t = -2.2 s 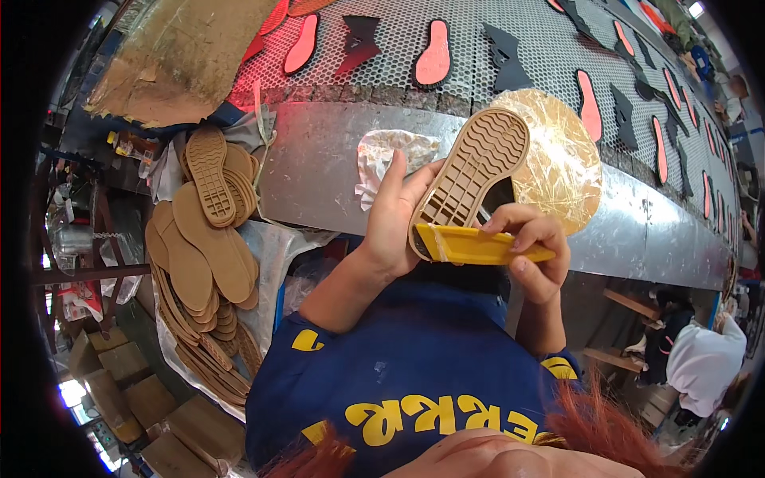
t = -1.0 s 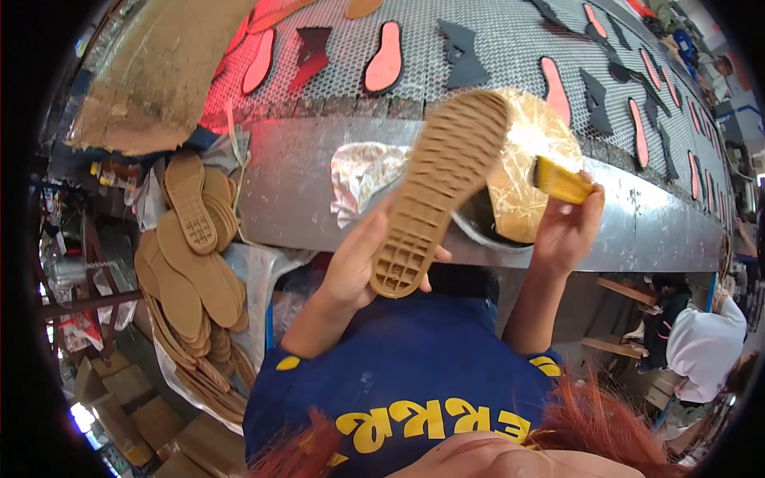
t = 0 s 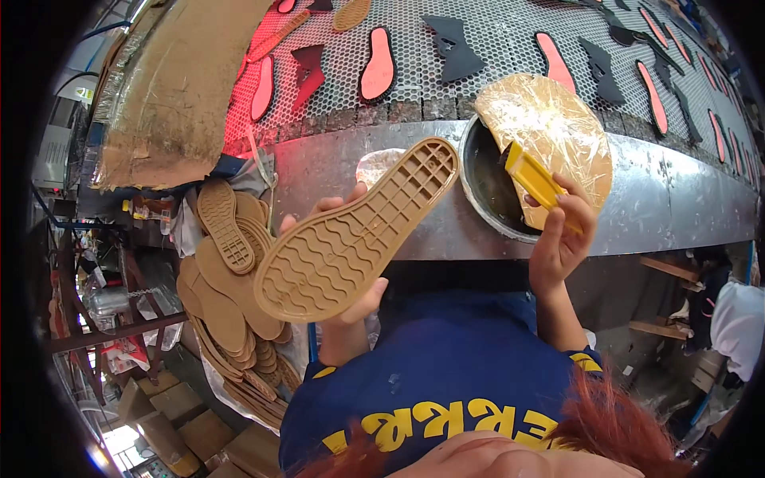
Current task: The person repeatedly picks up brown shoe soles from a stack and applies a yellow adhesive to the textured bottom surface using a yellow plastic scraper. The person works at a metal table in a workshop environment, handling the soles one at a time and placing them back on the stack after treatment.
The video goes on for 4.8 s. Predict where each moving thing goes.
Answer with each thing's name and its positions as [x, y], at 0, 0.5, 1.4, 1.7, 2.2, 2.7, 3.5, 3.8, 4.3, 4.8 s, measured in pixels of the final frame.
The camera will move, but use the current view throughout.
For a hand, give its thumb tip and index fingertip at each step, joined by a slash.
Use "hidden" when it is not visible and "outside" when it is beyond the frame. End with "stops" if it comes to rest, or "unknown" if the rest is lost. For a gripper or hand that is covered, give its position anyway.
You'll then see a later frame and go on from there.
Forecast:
yellow plastic glue brush: [538, 183] [494, 215] [397, 279] [394, 290] [393, 302] [413, 290] [493, 156] [459, 162] [455, 142] [377, 264]
brown rubber shoe sole: [356, 234] [384, 251] [387, 219] [411, 225] [431, 237] [435, 234] [362, 197] [394, 217] [408, 210] [411, 202]
left hand: [383, 289]/[286, 217] [423, 306]/[324, 241] [314, 243]/[347, 191] [443, 263]/[363, 193] [426, 290]/[402, 193] [451, 287]/[417, 187] [317, 168]/[374, 138] [362, 162]/[423, 159] [375, 157]/[433, 140] [372, 159]/[423, 138]
right hand: [558, 210]/[560, 195] [518, 268]/[521, 229] [412, 358]/[425, 306] [426, 371]/[438, 322] [431, 369]/[439, 332] [458, 325]/[460, 306] [517, 170]/[532, 138] [480, 179]/[471, 158] [470, 153]/[453, 139] [418, 251]/[395, 246]

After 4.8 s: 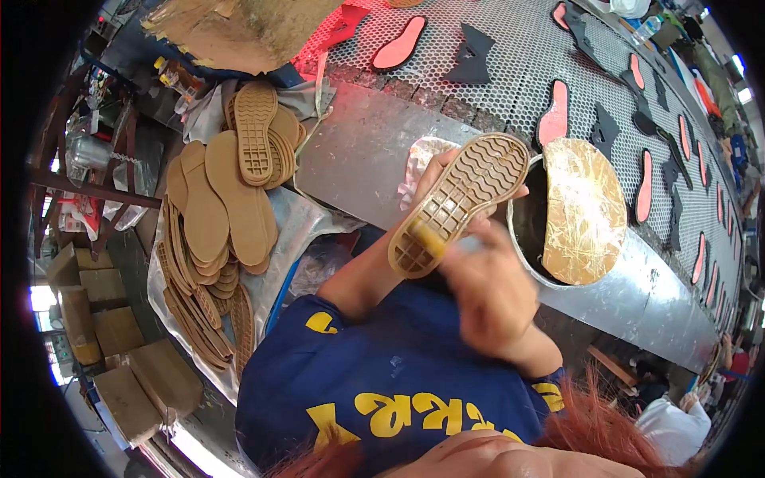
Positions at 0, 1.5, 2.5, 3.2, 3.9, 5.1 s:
yellow plastic glue brush: [438, 244] [549, 211] [501, 182] [540, 184] [560, 190] [488, 241]
brown rubber shoe sole: [460, 201] outside stops
brown rubber shoe sole: [255, 131] [247, 120] [333, 102] [429, 131] [500, 183] [503, 169]
left hand: [455, 145]/[508, 154] [277, 160]/[238, 142] [322, 159]/[332, 132] [367, 156]/[416, 153] [424, 219]/[466, 212] [423, 148]/[490, 171]
right hand: [480, 250]/[469, 236] [564, 223]/[568, 213] [508, 190]/[513, 184] [564, 202]/[559, 196] [551, 222]/[559, 211] [491, 270]/[499, 263]

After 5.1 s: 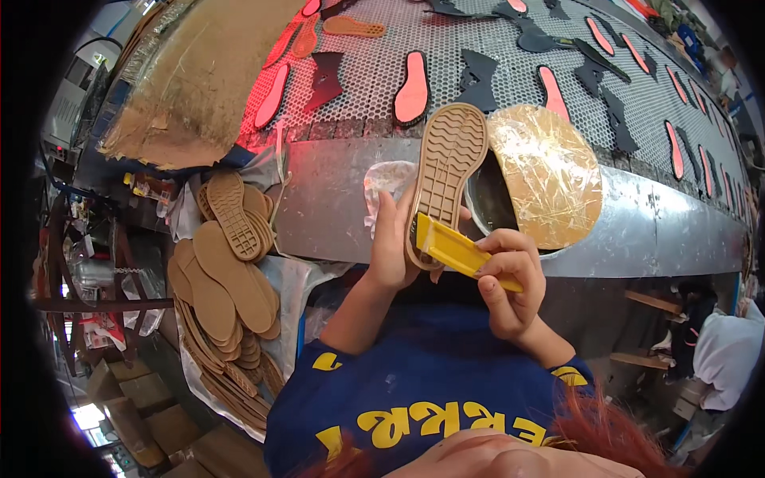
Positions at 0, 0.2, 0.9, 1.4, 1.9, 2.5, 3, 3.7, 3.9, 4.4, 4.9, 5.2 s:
yellow plastic glue brush: [464, 252] [464, 264] [490, 259] [568, 189] [504, 199] [537, 199] [520, 218] [470, 245] [456, 256] [453, 276] [456, 292] [480, 280]
brown rubber shoe sole: [446, 182] [454, 187] [482, 219] [484, 221] [373, 218] [390, 233] [418, 247] [439, 228] [437, 219] [459, 230] [477, 245] [468, 253]
left hand: [373, 187]/[449, 180] [369, 182]/[456, 179] [397, 183]/[477, 204] [406, 190]/[482, 205] [418, 237]/[391, 179] [408, 279]/[333, 195] [426, 343]/[318, 245] [427, 285]/[387, 203] [364, 233]/[403, 185] [433, 214]/[426, 171] [466, 281]/[431, 170] [465, 290]/[423, 169]
right hand: [476, 279]/[482, 269] [482, 292]/[490, 280] [524, 248]/[520, 234] [602, 199]/[598, 181] [512, 212]/[508, 201] [561, 209]/[555, 199] [531, 249]/[541, 227] [462, 294]/[490, 254] [449, 312]/[481, 265] [453, 342]/[480, 295] [468, 358]/[496, 322] [511, 332]/[537, 313]

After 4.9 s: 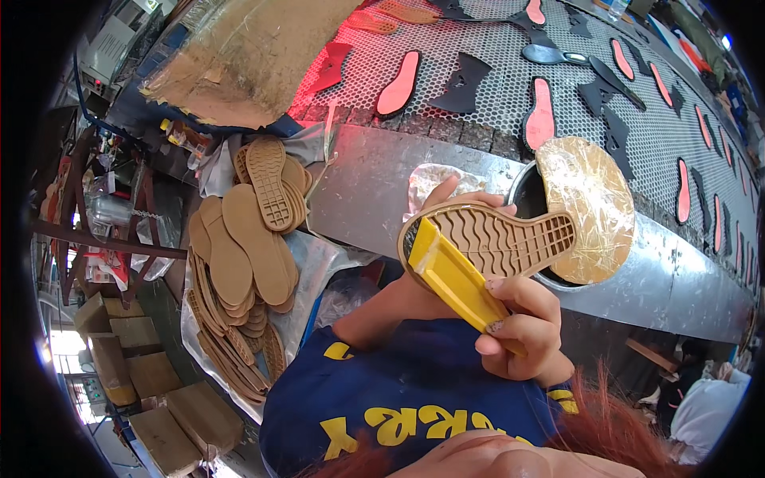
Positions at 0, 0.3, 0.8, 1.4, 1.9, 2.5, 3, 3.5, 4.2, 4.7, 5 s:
yellow plastic glue brush: [461, 282] [485, 277] [536, 217] [535, 199] [494, 253] [486, 260] [512, 322] [577, 261] [605, 248] [592, 234] [586, 234]
brown rubber shoe sole: [488, 243] [477, 246] [452, 223] [479, 255] [457, 247] [447, 244] [436, 233] [456, 223] [371, 39] stops
left hand: [472, 276]/[460, 174] [470, 284]/[453, 170] [405, 147]/[481, 158] [466, 165]/[525, 194] [448, 156]/[499, 169] [431, 161]/[483, 166] [407, 154]/[458, 152] [411, 141]/[464, 144] [432, 147]/[422, 125] [334, 188]/[294, 173] [306, 199]/[273, 182]
right hand: [461, 346]/[492, 317] [505, 331]/[532, 318] [554, 235]/[565, 219] [558, 210]/[559, 200] [515, 261]/[510, 258] [509, 259]/[510, 248] [538, 331]/[547, 322] [603, 279]/[609, 265] [627, 273]/[631, 261] [621, 255]/[621, 243] [610, 250]/[612, 241]

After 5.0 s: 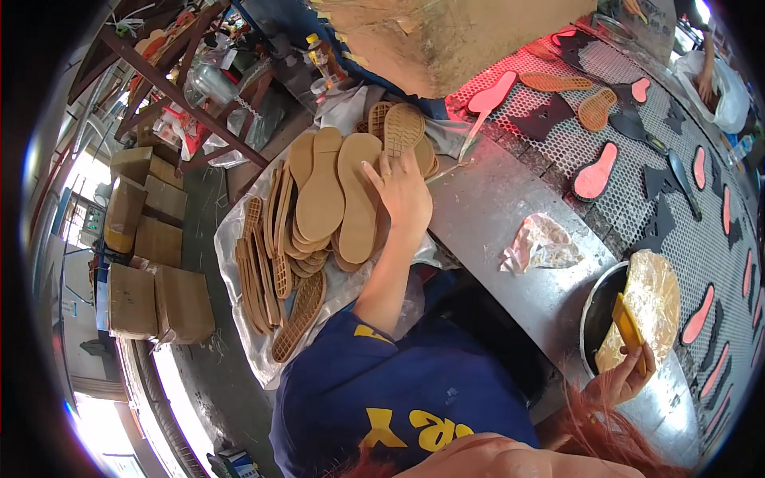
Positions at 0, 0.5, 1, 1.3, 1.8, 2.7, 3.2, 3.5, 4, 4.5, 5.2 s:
yellow plastic glue brush: [629, 331] [614, 323] [589, 286] [589, 293] [596, 299] [628, 288] [618, 285] [602, 292] [569, 312] [561, 335] [574, 349]
brown rubber shoe sole: [402, 141] [415, 143] [481, 173] [533, 197] [542, 231] [581, 282] [582, 285] [588, 283] [588, 273] [594, 274] [590, 307]
left hand: [423, 180]/[403, 149] [420, 174]/[402, 147] [441, 188]/[453, 175] [505, 251]/[523, 210] [490, 225]/[529, 234] [530, 288]/[560, 284] [530, 295]/[560, 285] [538, 283]/[566, 279] [537, 254]/[574, 260] [541, 238]/[591, 263] [555, 252]/[592, 288]
right hand: [639, 353]/[644, 346] [620, 339]/[627, 332] [592, 293]/[598, 285] [599, 296]/[600, 289] [611, 308]/[608, 299] [612, 325]/[625, 304] [605, 328]/[615, 304] [587, 333]/[601, 316] [565, 351]/[572, 342] [564, 373]/[567, 366] [610, 365]/[604, 355]

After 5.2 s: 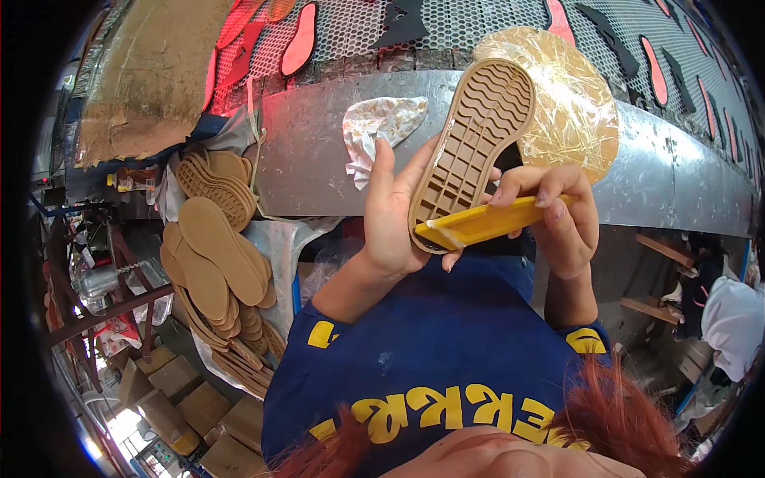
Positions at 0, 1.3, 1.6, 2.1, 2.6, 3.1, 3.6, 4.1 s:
yellow plastic glue brush: [490, 221] [510, 132] [505, 137] [508, 132] [531, 130] [519, 133] [478, 168] [411, 210]
brown rubber shoe sole: [471, 153] [316, 166] [285, 171] [286, 174] [358, 174] [380, 195] [375, 188] [394, 171]
left hand: [366, 138]/[461, 127] [365, 182]/[295, 118] [328, 180]/[238, 133] [300, 211]/[213, 156] [365, 246]/[290, 149] [293, 235]/[338, 157] [364, 275]/[327, 150] [331, 178]/[359, 128]
right hand: [560, 203]/[542, 195] [515, 138]/[512, 128] [515, 142]/[511, 131] [534, 129]/[530, 119] [581, 180]/[560, 143] [565, 182]/[547, 146] [516, 224]/[506, 184] [447, 296]/[451, 228]

